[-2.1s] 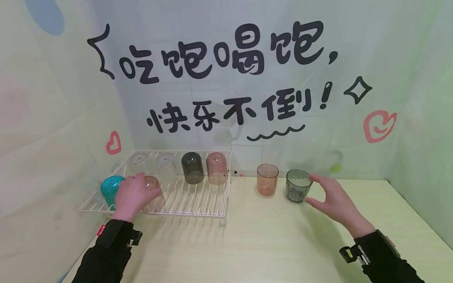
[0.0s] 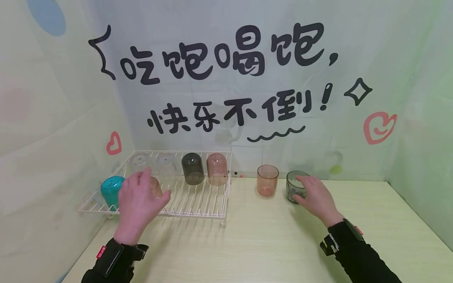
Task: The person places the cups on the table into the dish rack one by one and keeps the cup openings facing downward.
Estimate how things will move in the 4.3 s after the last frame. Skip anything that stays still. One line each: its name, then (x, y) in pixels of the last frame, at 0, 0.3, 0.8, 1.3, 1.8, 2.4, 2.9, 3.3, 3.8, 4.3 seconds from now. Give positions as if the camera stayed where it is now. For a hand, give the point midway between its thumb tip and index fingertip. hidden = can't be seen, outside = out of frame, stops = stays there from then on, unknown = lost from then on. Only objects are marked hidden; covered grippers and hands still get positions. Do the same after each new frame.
smoky green faceted cup: (297, 186) (297, 186) (297, 186) (297, 186) (298, 186) (299, 186) (300, 188) (302, 189) (305, 190) (306, 190)
left hand: (159, 180) (161, 181) (164, 182) (170, 183) (176, 183) (189, 185) (199, 186) (205, 186) (211, 185) (215, 186)
right hand: (289, 185) (288, 185) (287, 187) (287, 187) (289, 188) (291, 190) (293, 193) (295, 195) (300, 198) (301, 198)

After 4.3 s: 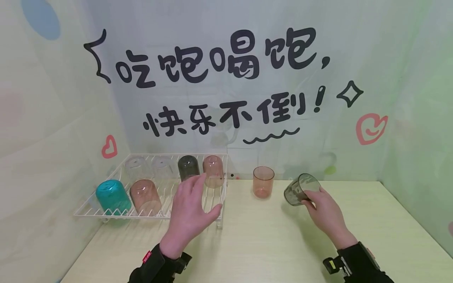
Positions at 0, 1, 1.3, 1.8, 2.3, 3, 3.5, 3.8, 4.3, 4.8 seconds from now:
smoky green faceted cup: (301, 190) (285, 183) (279, 184) (267, 188) (259, 190) (257, 193) (258, 194) (257, 194) (252, 194) (238, 191)
left hand: (211, 187) (223, 187) (228, 188) (234, 191) (241, 193) (245, 193) (247, 195) (246, 195) (242, 194) (228, 191)
right hand: (296, 199) (284, 194) (278, 196) (269, 199) (265, 201) (263, 201) (265, 201) (264, 200) (267, 195) (273, 195)

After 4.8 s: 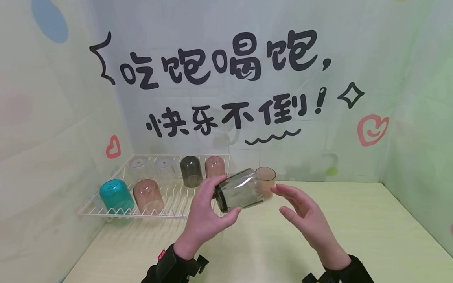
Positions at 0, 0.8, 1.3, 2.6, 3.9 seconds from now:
smoky green faceted cup: (240, 190) (220, 187) (211, 187) (191, 187) (184, 192)
left hand: (230, 191) (211, 187) (204, 187) (186, 183) (180, 184)
right hand: (274, 195) (279, 197) (281, 198) (286, 199) (283, 195)

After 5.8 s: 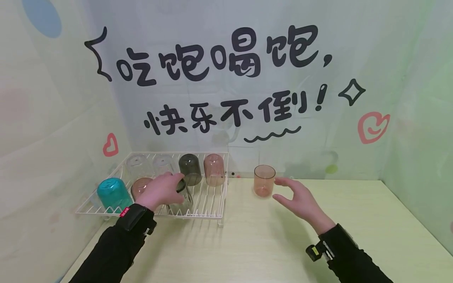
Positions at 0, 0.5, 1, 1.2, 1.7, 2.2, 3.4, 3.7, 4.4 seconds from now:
left hand: (182, 186) (184, 181) (185, 177) (188, 178) (194, 179) (201, 185) (214, 191) (216, 191) (219, 188)
right hand: (269, 186) (269, 182) (265, 181) (265, 180) (261, 179) (259, 178) (257, 182) (259, 183) (266, 189)

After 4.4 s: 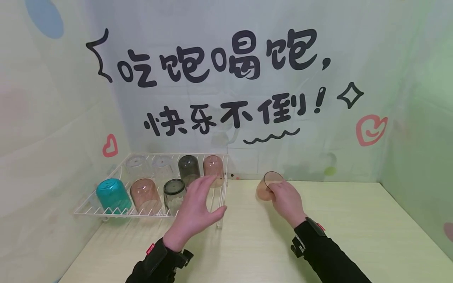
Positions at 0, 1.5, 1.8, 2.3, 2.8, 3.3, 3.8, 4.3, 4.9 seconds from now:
translucent peach cup: (269, 186) (273, 186) (272, 187) (269, 188) (264, 190) (262, 192) (262, 191) (260, 193) (251, 191)
left hand: (219, 189) (229, 185) (231, 185) (236, 188) (242, 190) (246, 190) (248, 190) (246, 189) (236, 186)
right hand: (265, 190) (273, 193) (274, 194) (273, 195) (273, 197) (271, 198) (272, 197) (271, 197) (276, 195)

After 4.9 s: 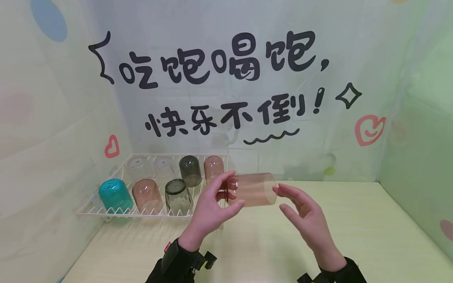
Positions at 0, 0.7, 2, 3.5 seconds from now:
translucent peach cup: (251, 190) (238, 188) (209, 179) (208, 192)
left hand: (237, 186) (224, 183) (201, 173) (207, 182)
right hand: (275, 194) (281, 196) (290, 208) (292, 214)

